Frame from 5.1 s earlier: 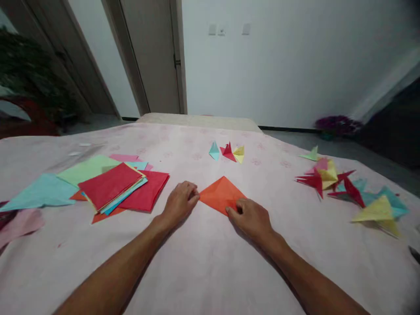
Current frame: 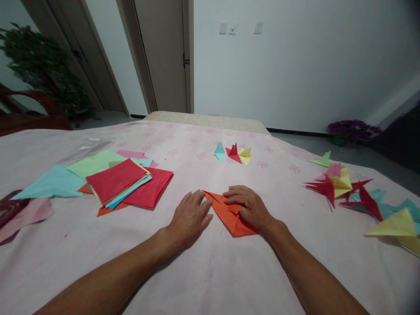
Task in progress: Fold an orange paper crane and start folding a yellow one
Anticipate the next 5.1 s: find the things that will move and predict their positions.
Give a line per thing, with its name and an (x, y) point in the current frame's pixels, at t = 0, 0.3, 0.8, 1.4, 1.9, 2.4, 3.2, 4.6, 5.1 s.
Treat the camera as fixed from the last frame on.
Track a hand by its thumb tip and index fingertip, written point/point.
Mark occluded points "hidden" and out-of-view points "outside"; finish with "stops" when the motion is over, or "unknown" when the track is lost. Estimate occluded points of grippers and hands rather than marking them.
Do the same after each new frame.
orange origami paper: (230, 214) (230, 216) (230, 217) (230, 218) (230, 218) (230, 219) (224, 215) (224, 224) (221, 221)
left hand: (209, 215)/(213, 202) (208, 215)/(212, 202) (210, 215)/(211, 203) (211, 215)/(212, 194) (214, 210)/(215, 196) (220, 222)/(222, 203) (218, 221)/(218, 197) (204, 197)/(204, 196) (205, 187)/(210, 191)
right hand: (244, 208)/(224, 204) (243, 209)/(225, 205) (242, 211)/(225, 208) (239, 210)/(225, 206) (243, 211)/(228, 211) (246, 212)/(235, 215) (228, 208)/(229, 199) (228, 207)/(230, 205) (223, 202)/(226, 204)

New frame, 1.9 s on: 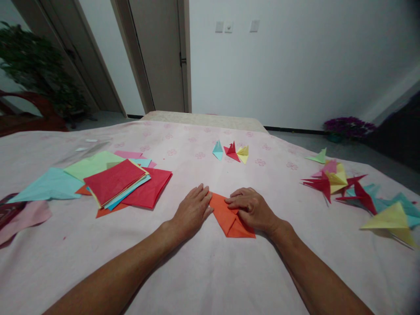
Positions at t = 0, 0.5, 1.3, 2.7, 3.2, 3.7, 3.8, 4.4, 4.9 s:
orange origami paper: (229, 216) (229, 217) (223, 213) (224, 222) (221, 218) (222, 222) (222, 222) (221, 223) (222, 227)
left hand: (213, 209)/(214, 195) (219, 220)/(221, 201) (218, 219)/(217, 195) (203, 196)/(203, 195) (204, 186)/(209, 189) (206, 186)/(208, 186) (206, 186)/(208, 185) (206, 188)/(209, 189) (209, 191)/(208, 192)
right hand: (242, 209)/(227, 209) (245, 209)/(234, 213) (227, 206)/(228, 197) (227, 205)/(229, 203) (222, 200)/(225, 202) (221, 201)/(223, 205) (221, 201)/(223, 205) (221, 202)/(223, 205) (216, 193)/(214, 200)

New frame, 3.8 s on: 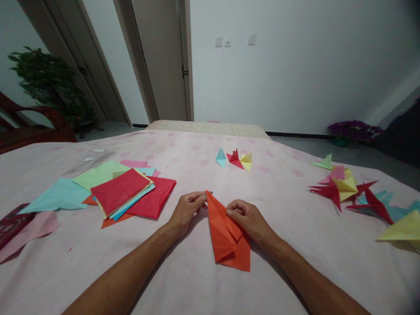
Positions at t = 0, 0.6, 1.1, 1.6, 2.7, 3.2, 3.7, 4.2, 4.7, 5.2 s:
orange origami paper: (227, 234) (226, 235) (228, 238) (228, 242) (230, 244) (230, 244) (231, 245) (230, 245) (232, 247) (232, 248)
left hand: (210, 195)/(212, 194) (210, 198)/(213, 198) (213, 200)/(212, 202) (213, 198)/(211, 204) (214, 199)/(211, 206) (215, 199)/(213, 206) stops
right hand: (226, 211)/(228, 215) (226, 212)/(228, 215) (220, 202)/(219, 210) (216, 201)/(217, 211) (216, 202)/(219, 212) (215, 202)/(222, 214) (215, 201)/(225, 214) (214, 201)/(225, 214) (215, 202)/(224, 215) (217, 204)/(226, 216)

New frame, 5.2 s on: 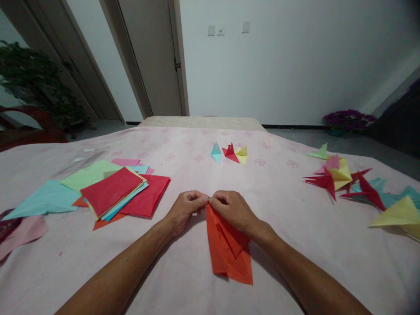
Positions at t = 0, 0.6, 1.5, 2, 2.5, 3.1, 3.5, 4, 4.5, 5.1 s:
orange origami paper: (227, 243) (227, 242) (228, 243) (227, 243) (221, 235) (224, 235) (221, 218) (210, 207) stops
left hand: (210, 198)/(208, 204) (210, 195)/(208, 203) (210, 197)/(209, 202) (207, 196)/(207, 201) (202, 191)/(201, 198) (204, 189)/(203, 197) (194, 186)/(193, 192) (192, 185)/(191, 191) (185, 191)/(183, 195) (186, 192)/(185, 193)
right hand: (211, 199)/(220, 211) (212, 197)/(221, 209) (211, 198)/(220, 210) (211, 198)/(215, 209) (208, 211)/(208, 188) (211, 211)/(209, 190) (217, 197)/(219, 181) (214, 205)/(210, 191) (215, 205)/(209, 194) (215, 210)/(202, 199)

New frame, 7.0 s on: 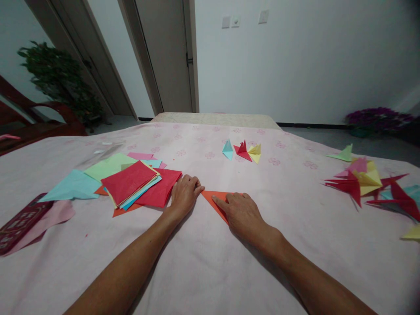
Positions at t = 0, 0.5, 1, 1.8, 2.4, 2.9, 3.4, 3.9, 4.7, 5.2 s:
orange origami paper: (219, 206) (218, 205) (229, 209) (241, 205) (229, 203) (226, 199) (228, 192) (230, 190) (232, 189) (238, 191)
left hand: (203, 187)/(199, 188) (201, 184)/(198, 185) (198, 181)/(199, 182) (228, 220)/(228, 223) (210, 203)/(217, 205) (204, 202)/(211, 197) (205, 195)/(205, 195) (205, 191)/(203, 194) (216, 200)/(223, 196) (224, 206)/(231, 198)
right hand: (227, 210)/(214, 198) (228, 209)/(214, 198) (236, 196)/(226, 189) unknown

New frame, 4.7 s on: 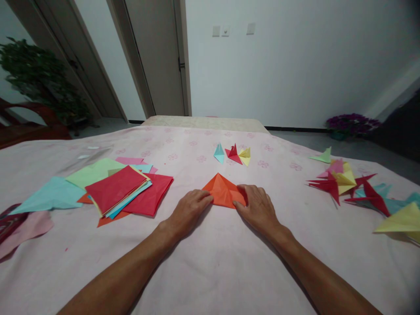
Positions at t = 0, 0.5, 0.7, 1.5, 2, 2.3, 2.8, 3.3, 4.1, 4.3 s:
left hand: (206, 204)/(214, 199) (214, 209)/(222, 201) (222, 217)/(224, 200) (202, 205)/(206, 193) (202, 195)/(200, 197) (201, 194)/(198, 198) (202, 197)/(199, 197) (204, 200)/(205, 200) (206, 198)/(204, 200) (206, 197)/(203, 199)
right hand: (238, 200)/(239, 188) (246, 204)/(246, 187) (258, 198)/(251, 181) (222, 220)/(223, 199) (235, 197)/(237, 183) (236, 201)/(236, 185) (238, 204)/(234, 184) (244, 214)/(231, 207) (236, 197)/(243, 206) (237, 196)/(244, 205)

